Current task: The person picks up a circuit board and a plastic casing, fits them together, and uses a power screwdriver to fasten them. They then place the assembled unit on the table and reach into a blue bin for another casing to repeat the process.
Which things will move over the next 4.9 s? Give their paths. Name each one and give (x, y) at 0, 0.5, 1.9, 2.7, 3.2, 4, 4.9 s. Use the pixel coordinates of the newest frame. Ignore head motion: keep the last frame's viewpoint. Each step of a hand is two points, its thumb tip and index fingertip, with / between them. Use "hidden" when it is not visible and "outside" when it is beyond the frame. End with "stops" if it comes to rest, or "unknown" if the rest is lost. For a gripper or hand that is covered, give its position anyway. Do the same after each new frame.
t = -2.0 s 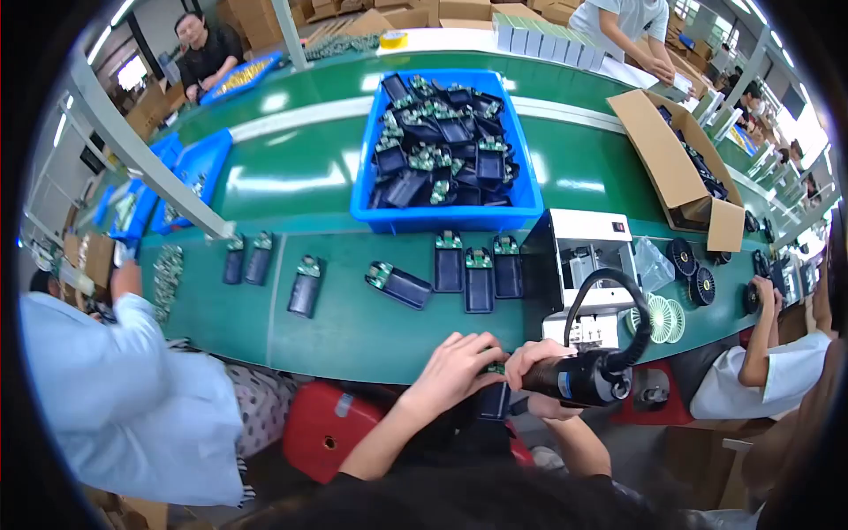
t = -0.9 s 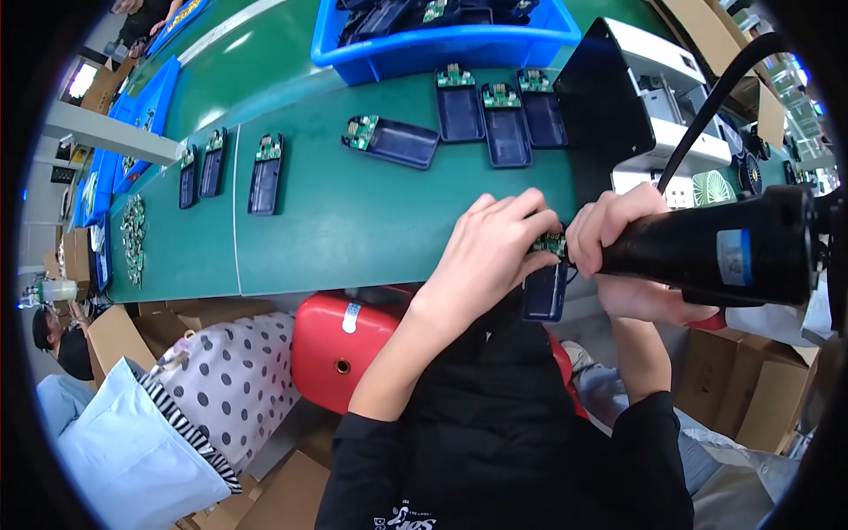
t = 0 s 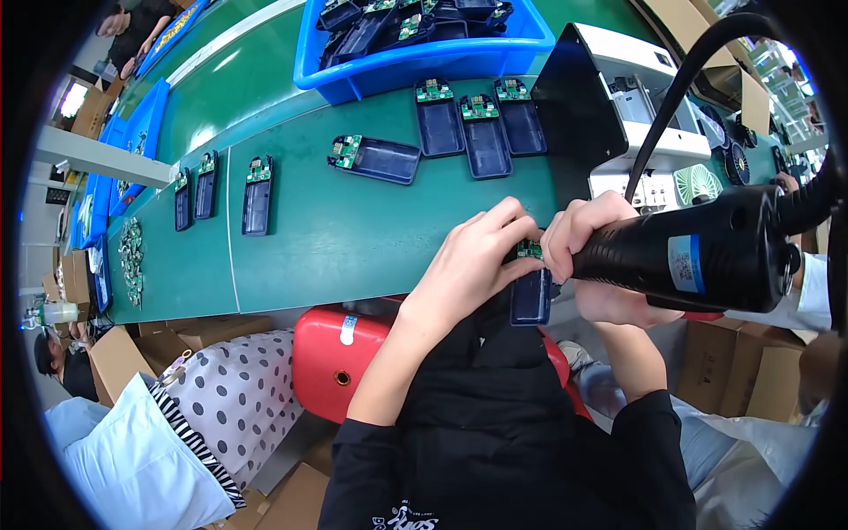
black electric screwdriver: (676, 254) (665, 258) (668, 276) (791, 247) (764, 262) (692, 256) (597, 260)
dark casing with circuit board: (530, 285) (529, 287) (406, 151) stops
dark casing with circuit board: (257, 196) (257, 196) (257, 196) (437, 268) (527, 278) (529, 282) (524, 295)
left hand: (535, 266)/(530, 238) (537, 267)/(528, 239) (266, 185)/(263, 153) (421, 250)/(417, 221) (519, 256)/(522, 234) (526, 265)/(523, 239) (529, 279)/(534, 254)
right hand: (681, 297)/(571, 236) (684, 309)/(564, 238) (676, 331)/(605, 251) (810, 314)/(745, 209) (792, 321)/(721, 236) (693, 331)/(604, 248) (550, 272)/(564, 293)

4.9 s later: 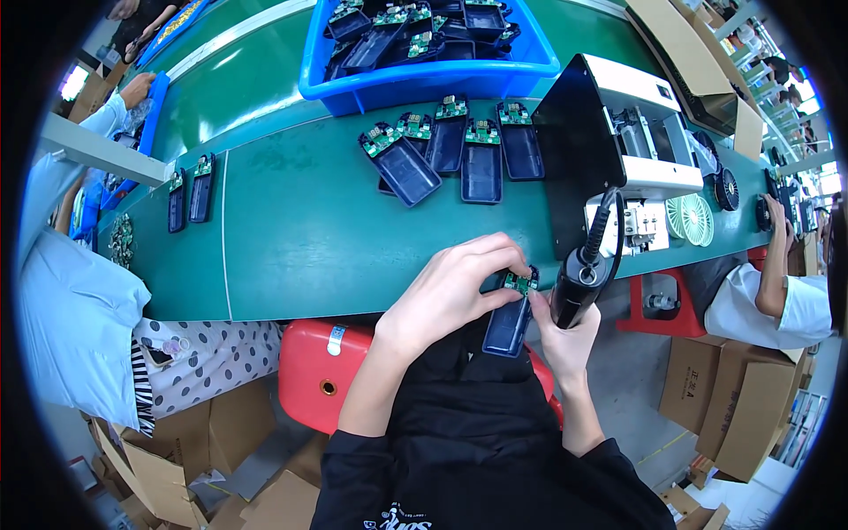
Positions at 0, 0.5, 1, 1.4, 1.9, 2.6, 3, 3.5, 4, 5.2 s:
black electric screwdriver: (580, 281) (706, 289) (662, 290) (658, 288) (635, 285) (644, 305) (648, 324) (654, 313) (723, 350) (448, 234)
dark casing with circuit board: (509, 314) (519, 310) (524, 309) (519, 313) (513, 317) (386, 232) (377, 194) stops
dark casing with circuit board: (201, 188) (201, 188) (201, 188) (201, 188) (201, 188) (201, 188) (201, 188) (200, 193) (319, 269) (457, 320)
right hand: (533, 292)/(547, 313) (720, 377)/(627, 267) (670, 387)/(585, 265) (671, 374)/(583, 264) (651, 355)/(569, 269) (634, 367)/(592, 265) (629, 396)/(577, 289) (646, 379)/(583, 282) (720, 425)/(649, 341) (450, 279)/(465, 251)

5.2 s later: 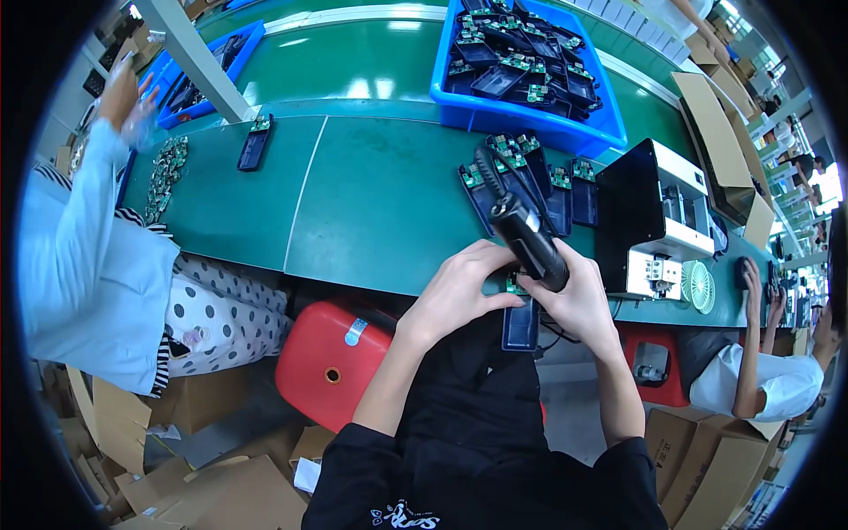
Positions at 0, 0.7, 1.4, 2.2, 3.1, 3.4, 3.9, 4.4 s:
black electric screwdriver: (530, 245) (527, 254) (515, 260) (606, 238) (761, 301) (750, 298) (705, 317) hidden
dark casing with circuit board: (519, 315) (519, 318) (519, 322) (520, 312) (547, 314) (548, 314) stops
left hand: (518, 303)/(520, 256) (518, 302)/(514, 266) (512, 304)/(503, 277) (517, 295)/(524, 269) (546, 299)/(555, 277) (547, 300)/(556, 279) stops
right hand: (524, 281)/(539, 262) (537, 287)/(547, 264) (539, 294)/(547, 267) (553, 291)/(565, 272) (775, 348)/(736, 274) (767, 340)/(724, 274) (721, 380)/(665, 292) unknown

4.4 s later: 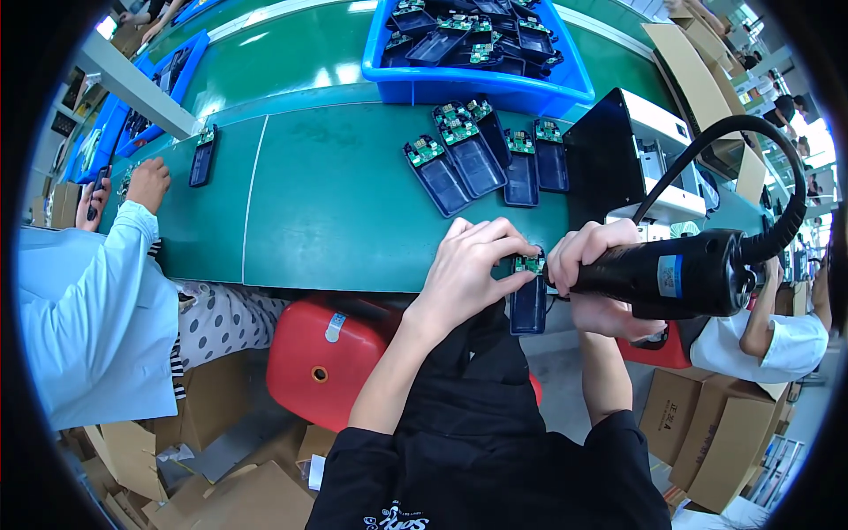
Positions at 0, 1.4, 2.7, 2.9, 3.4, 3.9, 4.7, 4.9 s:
black electric screwdriver: hidden (649, 329) (647, 335) (656, 333) (655, 325) (654, 324) (661, 323) (669, 321)
dark casing with circuit board: (470, 151) (470, 151) (470, 155) (460, 148) outside hidden hidden hidden
dark casing with circuit board: (437, 176) (437, 176) (457, 165) (450, 160) outside hidden hidden hidden
dark casing with circuit board: (527, 293) (536, 109) hidden hidden hidden hidden hidden hidden
dark casing with circuit board: (492, 131) (492, 131) (492, 131) (492, 131) (492, 131) (492, 131) (513, 160) (510, 158)
left hand: (524, 277)/(528, 255) (530, 84)/(516, 56) (451, 157)/(486, 149) (449, 144)/(481, 135) (472, 2)/outside (495, 148)/(550, 155) (527, 160)/(557, 162) (521, 164)/(552, 166)

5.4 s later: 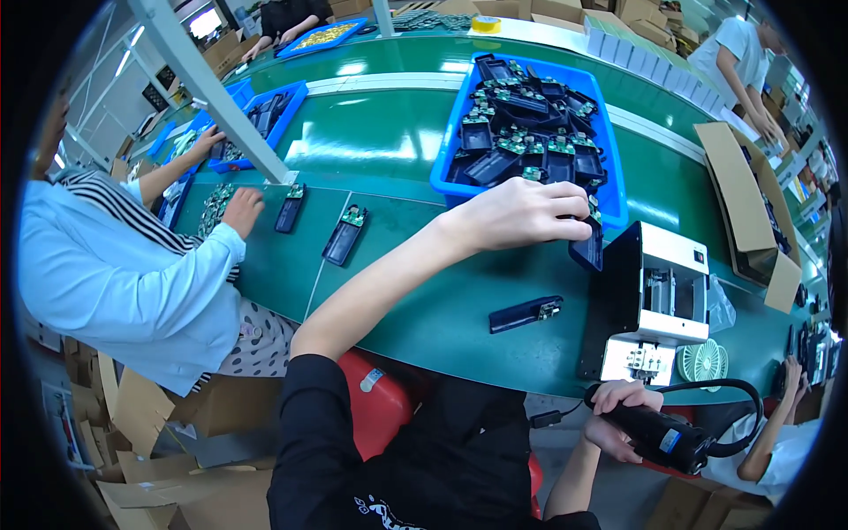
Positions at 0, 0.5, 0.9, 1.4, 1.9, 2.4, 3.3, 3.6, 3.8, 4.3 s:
black electric screwdriver: (652, 435) (646, 440) (645, 433) (644, 439) (650, 429) (651, 422) (747, 406) (738, 394) (728, 384) (732, 392)
dark casing with circuit board: (583, 236) (637, 200) (555, 69) hidden hidden hidden hidden hidden hidden hidden
dark casing with circuit board: (525, 314) (525, 314) (525, 314) (525, 314) (551, 204) hidden hidden hidden hidden hidden
dark casing with circuit board: (590, 242) (589, 203) (553, 68) hidden hidden hidden hidden hidden hidden hidden
dark casing with circuit board: (344, 236) (344, 236) (344, 236) (344, 236) (344, 236) (344, 236) (481, 340) (505, 359) (515, 371) (528, 383)
left hand: (563, 227)/(579, 228) (568, 195)/(578, 187) (565, 76)/(546, 53) (554, 230)/(547, 207) (526, 242)/(536, 200) (367, 199)/(378, 177) (480, 324)/(489, 301) (505, 343)/(513, 321) (517, 356)/(522, 336) (529, 367)/(533, 348)
right hand: (631, 468)/(632, 400) (624, 473)/(626, 401) (620, 466)/(622, 396) (620, 469)/(623, 401) (624, 461)/(623, 392) (634, 456)/(629, 388) (744, 464)/(725, 379) (739, 446)/(712, 366) (730, 433)/(699, 366) (731, 434)/(703, 364)

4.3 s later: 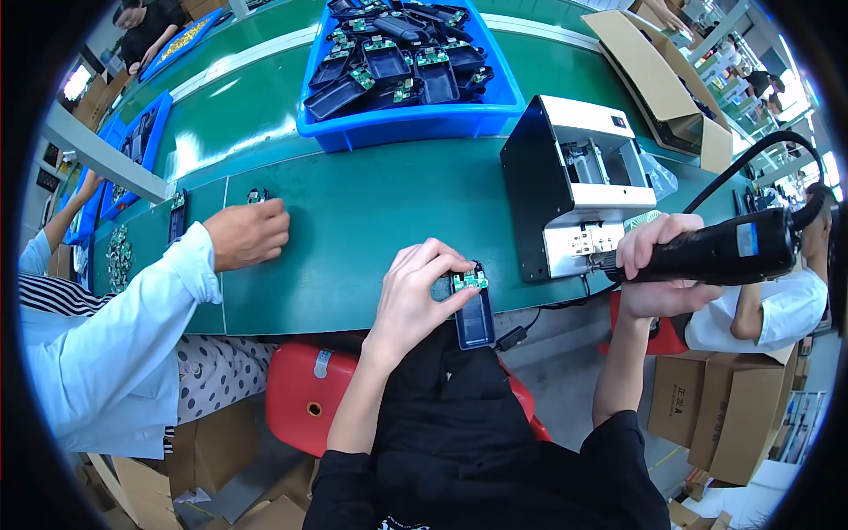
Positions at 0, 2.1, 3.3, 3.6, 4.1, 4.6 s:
black electric screwdriver: (709, 252) (585, 269) (626, 312) (647, 322) (750, 277) (711, 248)
dark casing with circuit board: (473, 309) (476, 310) (428, 220) (419, 185) stops
dark casing with circuit board: (258, 212) (258, 212) (258, 212) (258, 212) (310, 257) (446, 301)
left hand: (468, 291)/(465, 270) (476, 293)/(472, 271) (412, 216)/(392, 185) (252, 200)/(250, 168) (296, 241)/(297, 217) (436, 286)/(443, 260)
right hand: (726, 296)/(663, 231) (591, 307)/(511, 257) (642, 371)/(571, 282) (645, 385)/(592, 295) (768, 333)/(712, 246) (734, 291)/(668, 225)

